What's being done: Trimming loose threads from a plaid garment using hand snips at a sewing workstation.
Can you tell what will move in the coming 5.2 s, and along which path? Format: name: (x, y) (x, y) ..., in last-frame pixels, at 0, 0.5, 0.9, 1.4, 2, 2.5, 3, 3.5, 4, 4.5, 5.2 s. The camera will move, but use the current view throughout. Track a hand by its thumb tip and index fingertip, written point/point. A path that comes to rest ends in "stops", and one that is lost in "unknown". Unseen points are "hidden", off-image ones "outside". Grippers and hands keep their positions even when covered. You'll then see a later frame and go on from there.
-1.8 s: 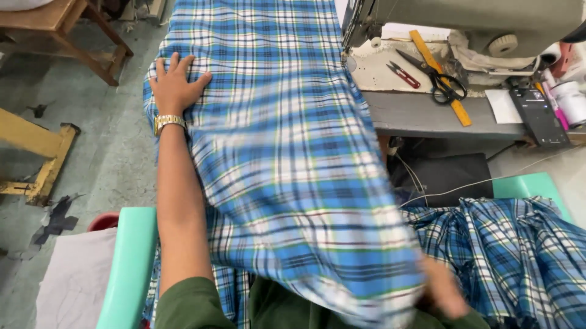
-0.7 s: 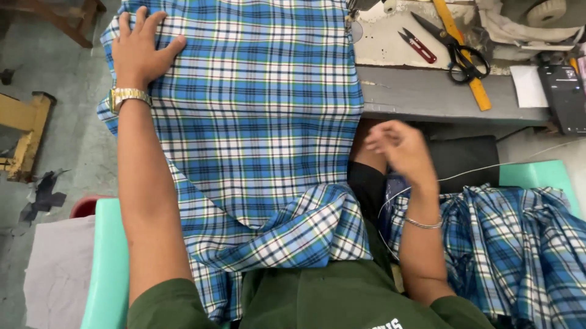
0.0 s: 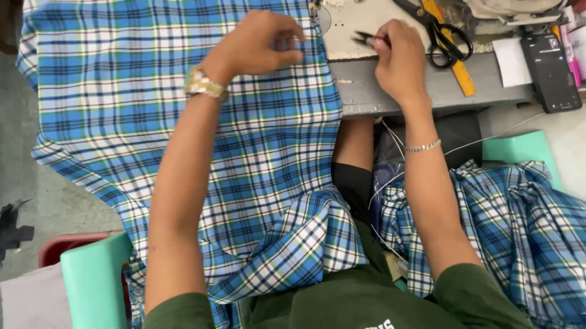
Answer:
blue plaid garment: (206, 142) (214, 139) (208, 139) (210, 137) (211, 137) (210, 135) (207, 135) (214, 145) (214, 145) (211, 147) (217, 128)
red thread snips: (374, 41) (361, 72) (354, 73) (363, 61) (363, 64) (363, 65) (357, 51) (357, 45) (413, 64) (414, 59) (414, 59)
left hand: (302, 50)/(300, 41) (297, 26)/(294, 32) (297, 29)/(294, 35) (327, 81)/(331, 59) (324, 72)/(324, 66) (331, 59)/(326, 62) (323, 36)/(319, 46) (316, 19)/(308, 23) outside (218, 16)/(217, 6) (329, 78)/(328, 73)
right hand: (381, 38)/(382, 40) (343, 81)/(351, 76) (333, 77)/(342, 72) (346, 61)/(348, 60) (343, 64)/(354, 63) (342, 64)/(352, 65) (331, 52)/(342, 54) (332, 46)/(344, 46) (406, 87)/(415, 74) (323, 132)/(331, 137) (340, 83)/(342, 78)

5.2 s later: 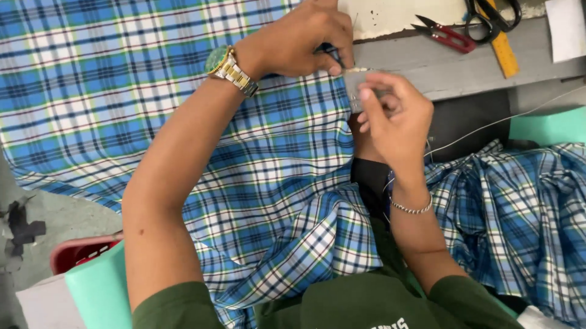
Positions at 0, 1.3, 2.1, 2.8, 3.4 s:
left hand: (346, 77)/(344, 69) (346, 76)/(337, 76) (338, 82)/(342, 80) (336, 75)/(336, 80) (330, 75)/(328, 82)
right hand: (362, 90)/(364, 80) (340, 104)/(343, 91) (339, 105)/(344, 94) (340, 106)/(340, 100) (333, 108)/(327, 101)

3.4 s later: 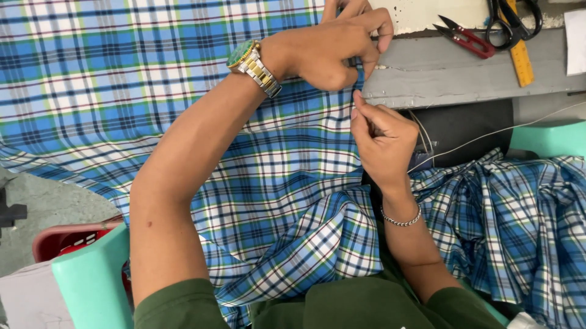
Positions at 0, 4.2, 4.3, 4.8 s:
blue plaid garment: (224, 144) (214, 154) stops
left hand: (352, 72)/(349, 79) (357, 42)/outside (357, 39)/outside (355, 44)/outside
right hand: (354, 108)/(348, 100) (354, 77)/(366, 99) (354, 76)/(367, 98) (355, 78)/(367, 105)

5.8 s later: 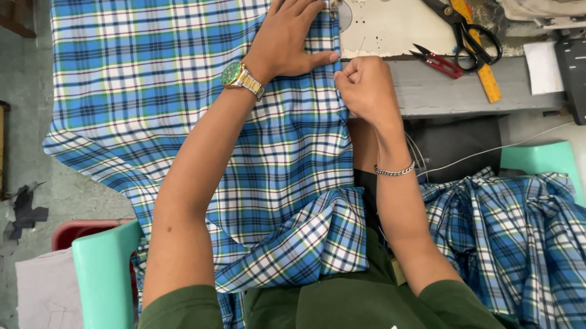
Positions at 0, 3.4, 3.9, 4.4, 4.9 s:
blue plaid garment: (220, 137) (233, 139) (234, 141) (229, 159) (255, 229)
left hand: (340, 57)/(326, 3) (337, 34)/outside (317, 89)/(315, 30) (154, 90)/(126, 56) (144, 71)/(121, 41)
right hand: (338, 72)/(346, 90) (340, 23)/(359, 47) (334, 68)/(350, 85) (344, 202)/(332, 180) outside

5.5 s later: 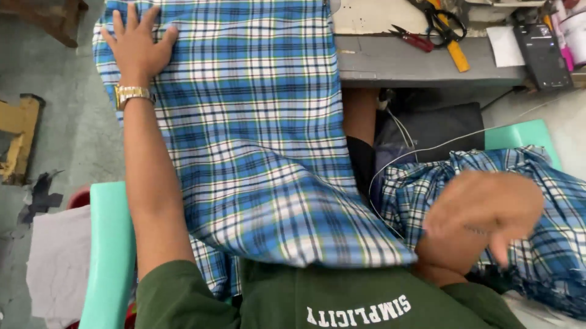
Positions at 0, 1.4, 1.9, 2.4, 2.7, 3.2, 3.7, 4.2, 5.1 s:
blue plaid garment: (243, 133) (239, 41) (227, 43) (224, 66) (226, 65) (225, 76) stops
left hand: (173, 30)/(158, 8) (335, 0)/outside (336, 14)/(332, 14) (335, 34)/(337, 27) (334, 20)/(328, 23) (331, 35)/(327, 37) (332, 38)/(331, 37) (331, 42)/(328, 40) (329, 43)/(327, 39)
right hand: (499, 255)/(430, 232) (349, 20)/(353, 9) (370, 49)/(374, 56) (349, 47)/(348, 47) (317, 51)/(335, 54) (321, 55)/(328, 53) (322, 46)/(328, 52) stops

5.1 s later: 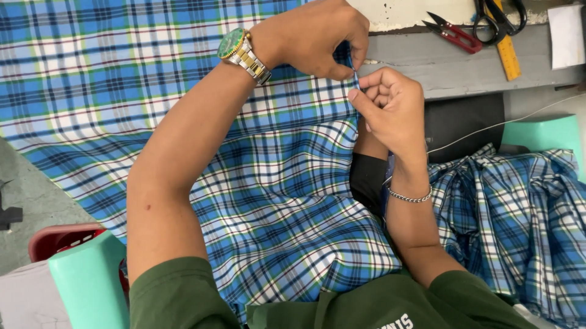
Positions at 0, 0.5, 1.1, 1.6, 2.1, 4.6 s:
blue plaid garment: (211, 143) (211, 142) (211, 142) (210, 144) (210, 144) (235, 135)
left hand: (353, 74)/(350, 69) (354, 77)/(349, 73) (344, 74)/(340, 78) stops
right hand: (350, 88)/(358, 91) (353, 88)/(359, 89) (354, 87)/(357, 92) (346, 92)/(342, 95) (341, 86)/(340, 102) (340, 82)/(357, 106)

